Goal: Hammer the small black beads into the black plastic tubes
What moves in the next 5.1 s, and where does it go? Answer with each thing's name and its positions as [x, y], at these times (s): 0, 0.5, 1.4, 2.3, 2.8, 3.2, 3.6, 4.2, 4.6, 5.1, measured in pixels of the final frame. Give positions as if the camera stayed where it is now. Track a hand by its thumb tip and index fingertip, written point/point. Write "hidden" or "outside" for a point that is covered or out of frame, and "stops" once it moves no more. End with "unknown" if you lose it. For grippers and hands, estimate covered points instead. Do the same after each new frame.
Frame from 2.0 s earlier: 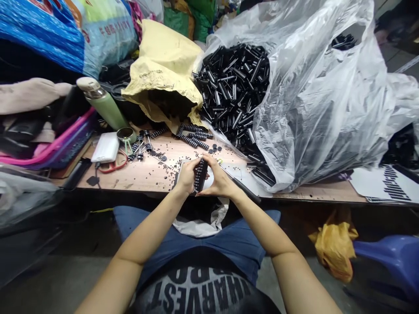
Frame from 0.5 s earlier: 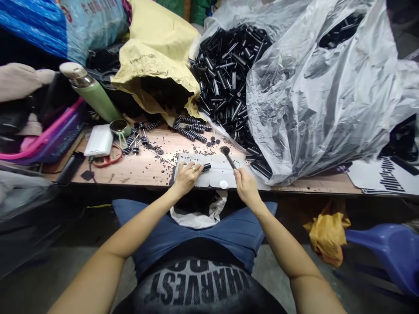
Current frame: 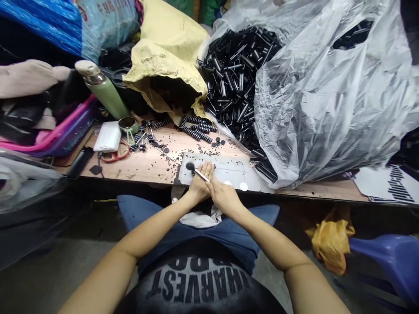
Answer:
small hammer with black handle: [204, 178] [226, 162] [247, 172] [247, 172] [247, 172] [247, 172] [236, 166] [200, 180] [230, 164] [238, 177]
black plastic tube: hidden hidden [202, 155] [206, 171] [205, 172] [209, 168] [208, 168] hidden hidden hidden
black beaded strip: hidden hidden [195, 150] [199, 170] [201, 173] hidden hidden hidden hidden hidden
left hand: [213, 181]/[214, 166] [196, 148]/[201, 144] [207, 149]/[201, 152] [201, 154]/[205, 154] [207, 155]/[208, 159] [212, 169]/[212, 159] [202, 170]/[211, 166] [212, 178]/[215, 164] [207, 157]/[204, 151] [190, 124]/[189, 119]
right hand: [209, 183]/[210, 183] [231, 169]/[235, 172] [202, 167]/[205, 154] [200, 193]/[206, 151] [200, 190]/[207, 152] [202, 181]/[210, 158] [239, 170]/[240, 172] [208, 186]/[211, 190] [236, 170]/[238, 174] [234, 145]/[236, 145]

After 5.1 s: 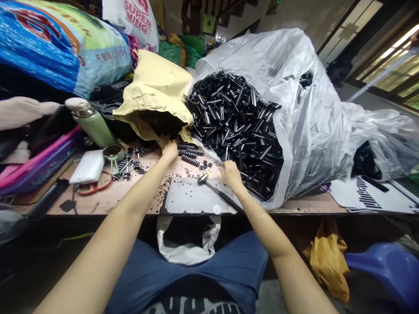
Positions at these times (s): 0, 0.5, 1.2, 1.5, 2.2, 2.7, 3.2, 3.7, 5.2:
small hammer with black handle: [221, 194] [221, 194] [221, 194] [221, 194] [221, 194] [221, 194] [207, 197] [190, 199] [194, 205]
black beaded strip: hidden [182, 174] [178, 189] [183, 194] [184, 197] hidden hidden hidden hidden
left hand: [176, 148]/[176, 144] [192, 169]/[188, 172] [182, 176]/[187, 174] [185, 180]/[190, 178] [190, 179]/[192, 184] [190, 197]/[194, 188] [188, 198]/[195, 189] [194, 200]/[198, 190] [158, 201]/[169, 200]
right hand: [219, 167]/[220, 167] [212, 163]/[211, 164] [189, 218]/[193, 178] [187, 220]/[192, 176] [182, 217]/[189, 177] [197, 201]/[202, 183] [215, 203]/[216, 207] [199, 204]/[199, 209] [208, 138]/[211, 132]

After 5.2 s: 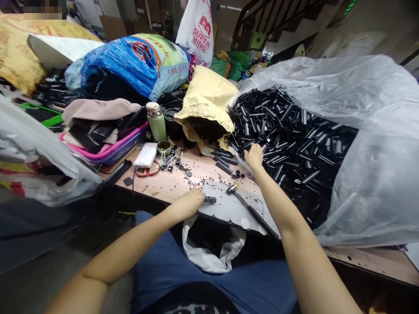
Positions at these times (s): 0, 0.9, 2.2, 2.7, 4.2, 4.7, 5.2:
black plastic tube: hidden [224, 200] [222, 191] [222, 191] [222, 191] [207, 202] [218, 203]
black beaded strip: [208, 200] [209, 187] [201, 189] [206, 194] [173, 187] [200, 188] [213, 202]
left hand: [195, 199]/[202, 202] [215, 183]/[213, 177] [208, 188]/[210, 186] [212, 194]/[214, 185] [182, 184]/[180, 185] [210, 192]/[206, 193] [220, 186]/[222, 188]
right hand: [247, 151]/[251, 145] [229, 206]/[226, 199] [230, 174]/[231, 173] [214, 186]/[215, 188] unknown

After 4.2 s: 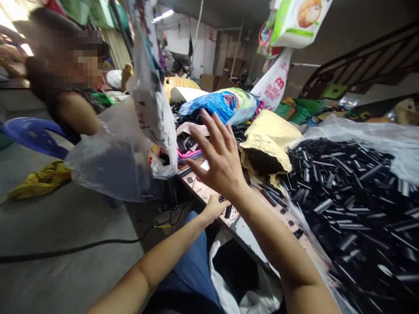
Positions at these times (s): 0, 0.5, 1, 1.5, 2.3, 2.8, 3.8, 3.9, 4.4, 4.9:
small hammer with black handle: [310, 249] [310, 249] [310, 249] [310, 249] [306, 262] [285, 246] [336, 264] stops
black plastic tube: [228, 211] [247, 227] [261, 232] [258, 236] [263, 238] hidden hidden hidden hidden hidden
black beaded strip: [223, 199] [245, 210] [255, 229] [254, 236] hidden hidden hidden hidden hidden hidden
black plastic tube: [297, 234] [297, 234] [297, 234] [297, 234] [297, 234] [297, 234] [271, 238] [283, 236] [269, 240] [273, 237]
black beaded strip: [248, 192] [248, 192] [248, 192] [248, 192] [248, 192] [248, 192] [253, 216] [252, 216] [261, 226] [259, 229]
left hand: [231, 199]/[228, 199] [254, 218]/[250, 217] [266, 216]/[266, 220] [265, 222]/[267, 227] [257, 237]/[265, 238] [264, 255]/[271, 242] [257, 210]/[254, 211] [258, 208]/[255, 210] [271, 234]/[263, 233] [266, 216]/[269, 223]
right hand: [184, 160]/[177, 129] [241, 231]/[247, 200] [248, 247]/[267, 212] [249, 248]/[265, 216] [296, 286]/[292, 291] [265, 264]/[265, 272] [275, 251]/[274, 255] [283, 249]/[282, 253] [255, 250]/[266, 220] [251, 249]/[276, 218]

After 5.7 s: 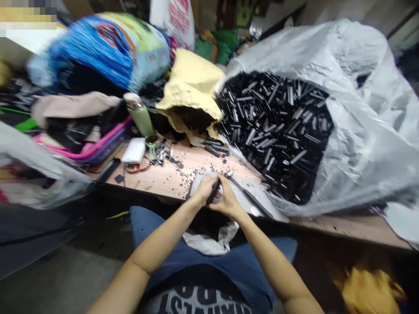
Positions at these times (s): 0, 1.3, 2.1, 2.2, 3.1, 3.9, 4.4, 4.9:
small hammer with black handle: [249, 194] [217, 199] [256, 195] [256, 195] [256, 195] [256, 195] [239, 192] [251, 183]
black plastic tube: hidden hidden hidden hidden [217, 180] [219, 188] [220, 185] [215, 187]
black beaded strip: hidden hidden [221, 149] [220, 149] [211, 180] hidden hidden hidden
left hand: [217, 177]/[222, 181] [224, 200]/[229, 188] [215, 152]/[214, 146] [217, 152]/[217, 145] [215, 165]/[219, 167] [221, 188]/[223, 177] [213, 189]/[221, 184] [229, 202]/[223, 183]
right hand: [210, 204]/[217, 174] [218, 204]/[219, 208] [250, 145]/[255, 138] [244, 146]/[253, 130] [213, 197]/[219, 161] [215, 195]/[221, 175] [246, 198]/[244, 202] [253, 196]/[249, 204]

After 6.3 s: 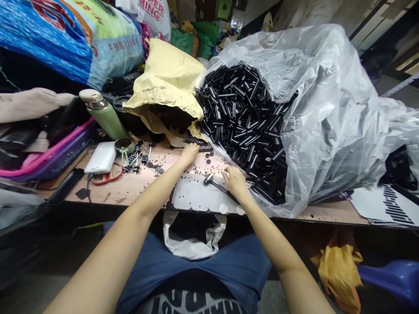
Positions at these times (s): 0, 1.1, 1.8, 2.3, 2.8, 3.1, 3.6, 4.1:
small hammer with black handle: [225, 190] [231, 223] [231, 223] [231, 223] [231, 223] [231, 223] [232, 186] [223, 202]
black plastic tube: hidden hidden [214, 200] [203, 193] [204, 195] [204, 193] [205, 191] [200, 191]
black beaded strip: [204, 149] [205, 181] [194, 185] [198, 193] [200, 196] [200, 195] hidden hidden
left hand: [197, 150]/[200, 150] [209, 183]/[207, 184] [194, 176]/[199, 179] [202, 173]/[208, 176] [208, 175]/[211, 182] [206, 177]/[211, 182] [201, 193]/[206, 187] [210, 203]/[208, 186]

